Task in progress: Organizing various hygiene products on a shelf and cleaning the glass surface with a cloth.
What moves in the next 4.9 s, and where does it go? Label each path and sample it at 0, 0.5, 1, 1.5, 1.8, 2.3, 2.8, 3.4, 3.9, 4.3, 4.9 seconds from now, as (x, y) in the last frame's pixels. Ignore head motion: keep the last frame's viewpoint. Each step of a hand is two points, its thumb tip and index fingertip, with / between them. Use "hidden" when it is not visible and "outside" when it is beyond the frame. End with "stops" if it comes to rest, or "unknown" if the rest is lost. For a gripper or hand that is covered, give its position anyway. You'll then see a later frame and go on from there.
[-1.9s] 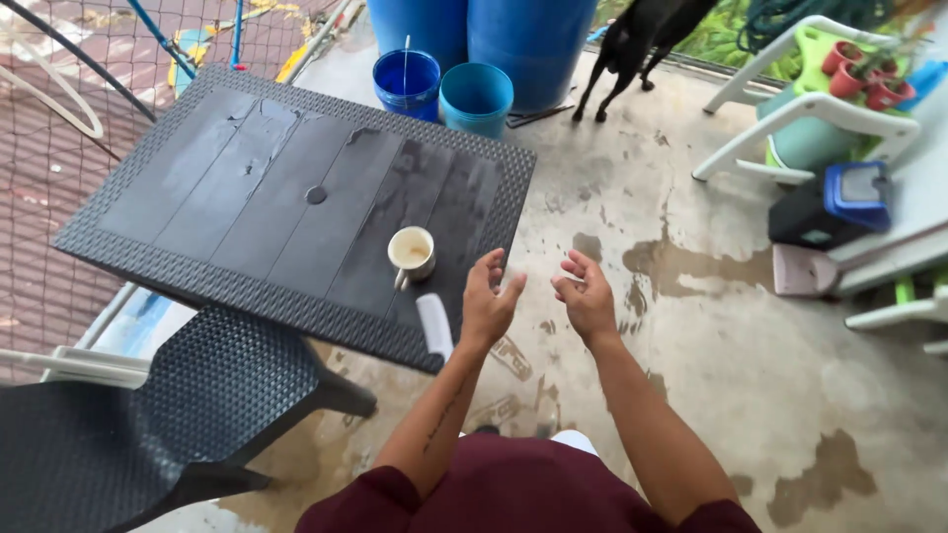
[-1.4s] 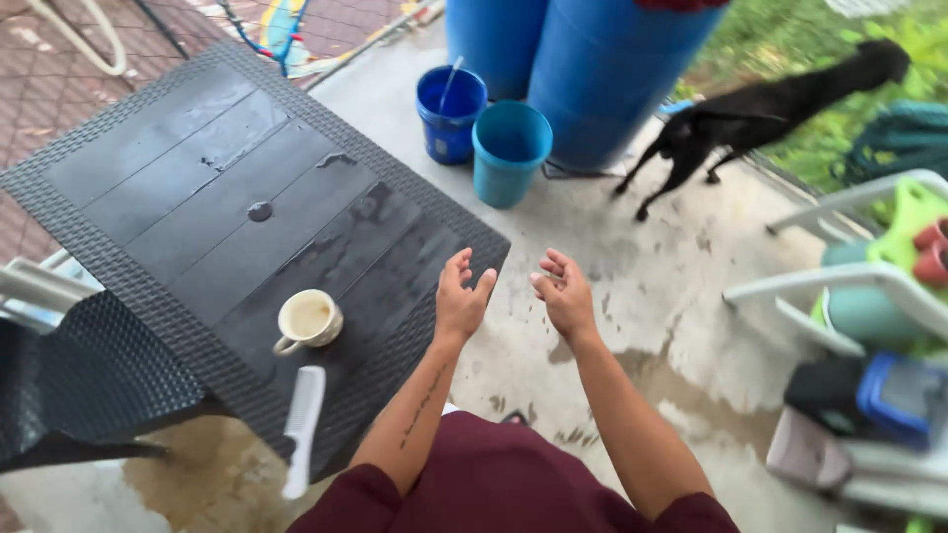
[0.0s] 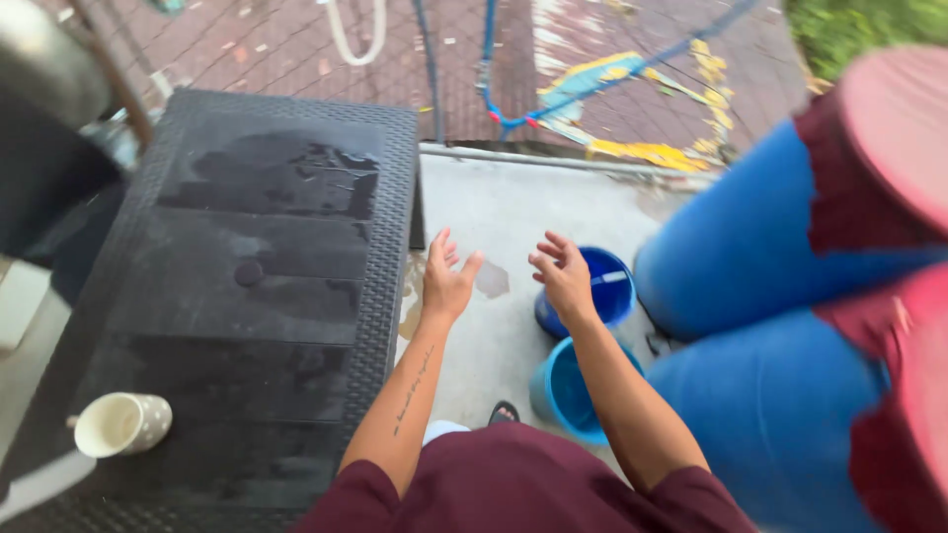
orange cloth: hidden outside outside outside outside outside (335, 182) (374, 516) outside outside outside
left hand: (480, 255)/(446, 229) (439, 121)/(406, 110) (418, 22)/(386, 14) outside outside outside (340, 167)/(294, 170) (443, 528)/outside outside outside outside
right hand: (533, 255)/(547, 233) (483, 105)/(487, 89) outside outside outside outside (294, 113)/(287, 152) (317, 515)/outside outside outside outside

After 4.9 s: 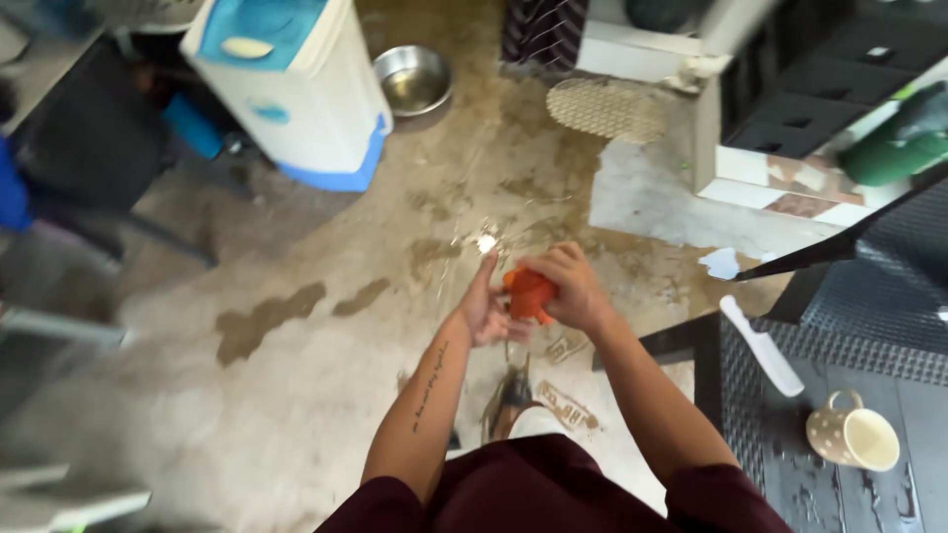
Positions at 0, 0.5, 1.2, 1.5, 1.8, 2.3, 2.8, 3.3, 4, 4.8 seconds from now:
orange cloth: (529, 293) (602, 129) outside outside outside outside outside outside outside outside
left hand: (489, 252)/(526, 289) (597, 91)/(599, 101) outside outside outside outside outside outside outside outside
right hand: (534, 295)/(520, 260) (621, 134)/(636, 114) (652, 12)/outside outside outside outside outside outside outside outside

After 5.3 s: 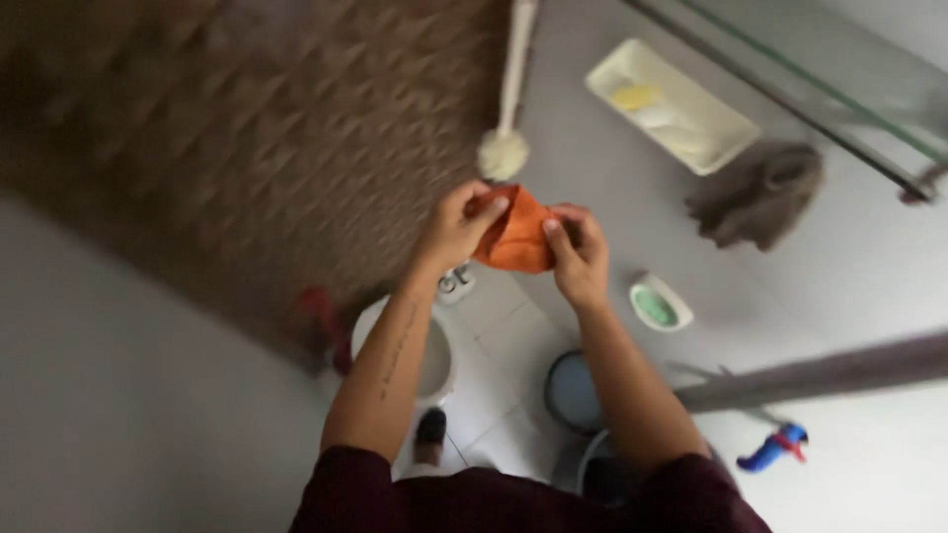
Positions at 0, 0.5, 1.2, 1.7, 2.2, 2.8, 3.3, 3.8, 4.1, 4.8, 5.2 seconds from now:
orange cloth: (514, 232) (575, 177) (842, 102) (794, 89) (668, 13) outside (674, 9) (827, 130) (762, 79) outside (551, 39)
left hand: (505, 202)/(500, 210) (662, 93)/(654, 91) (855, 112)/(879, 77) (818, 73)/(830, 26) outside outside outside (925, 111)/(946, 67) (807, 45)/(825, 7) outside outside
right hand: (550, 223)/(550, 213) (640, 182)/(633, 162) (842, 146)/outside (756, 119)/(860, 38) (641, 24)/outside outside (670, 38)/outside (863, 163)/outside (762, 93)/(842, 20) outside outside

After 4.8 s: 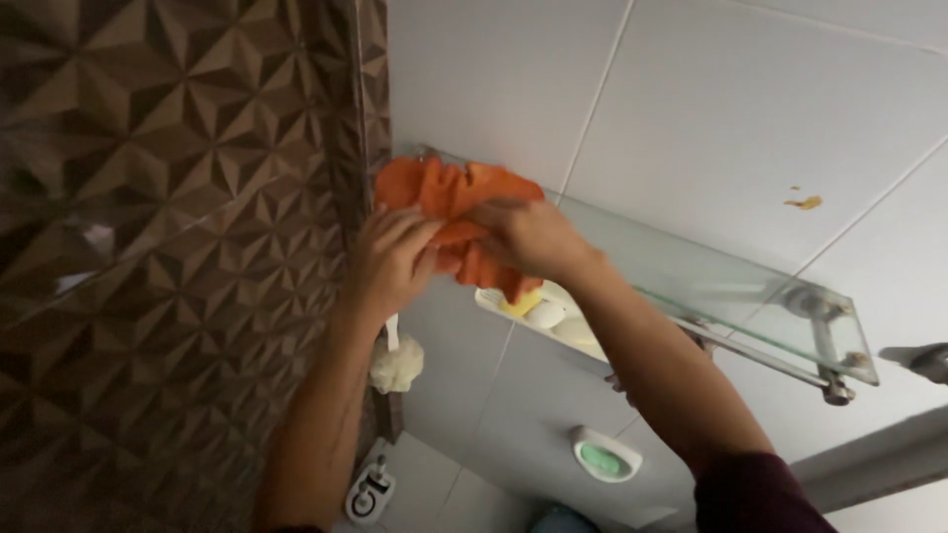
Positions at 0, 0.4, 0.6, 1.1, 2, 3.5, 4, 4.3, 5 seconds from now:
orange cloth: (459, 219) (438, 324) (430, 279) (431, 282) (620, 274) (726, 323) (707, 354) (617, 320) (432, 238)
left hand: (433, 244)/(435, 218) (409, 274)/(455, 259) (422, 260)/(428, 241) (424, 294)/(420, 279) (449, 250)/(464, 223) (699, 292)/(726, 287) (677, 314)/(705, 307) (591, 295)/(616, 311) (406, 219)/(419, 208)
right hand: (481, 246)/(462, 224) (492, 272)/(497, 257) (551, 279)/(543, 272) (518, 301)/(510, 282) (655, 312)/(636, 290) (780, 362)/(776, 342) (768, 389)/(766, 347) (656, 340)/(665, 305) (467, 263)/(476, 240)

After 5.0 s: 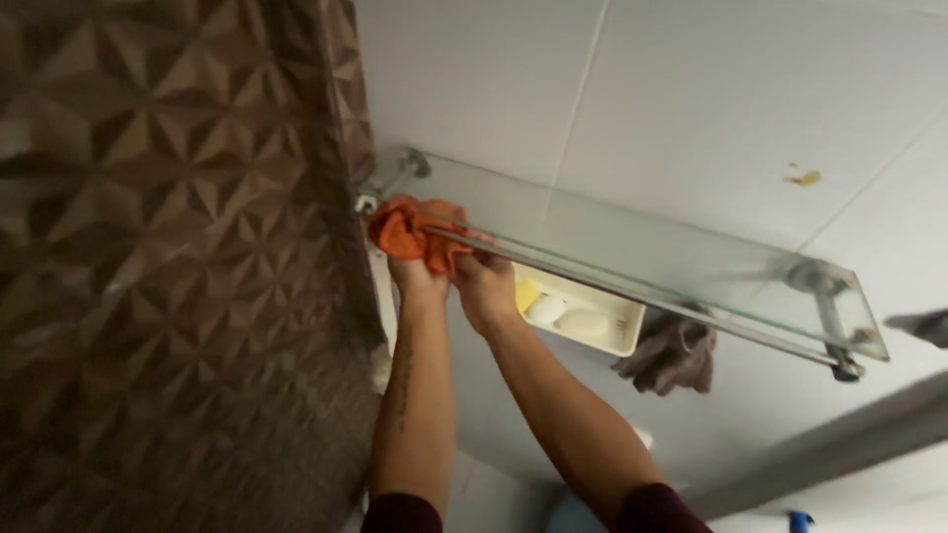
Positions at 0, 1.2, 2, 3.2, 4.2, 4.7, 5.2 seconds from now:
orange cloth: (421, 234) (736, 345) outside outside outside outside outside
left hand: (393, 217)/(405, 204) (762, 339)/(750, 311) outside outside outside outside outside
right hand: (458, 256)/(466, 232) (801, 379)/(790, 356) outside outside outside outside outside

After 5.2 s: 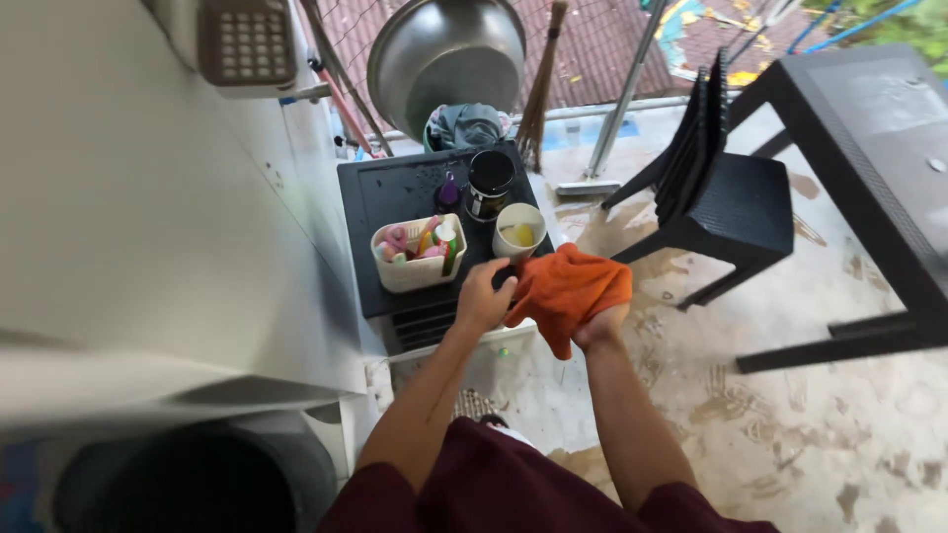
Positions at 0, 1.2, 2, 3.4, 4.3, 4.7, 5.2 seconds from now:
orange cloth: (569, 293) (504, 255) (504, 255) hidden hidden hidden hidden
white textured plastic cup with soap: (518, 232) (445, 338) outside hidden hidden hidden hidden
left hand: (516, 282)/(507, 261) (462, 368)/(443, 369) outside unknown
right hand: (615, 266)/(572, 249) (481, 306)/(474, 287) outside unknown

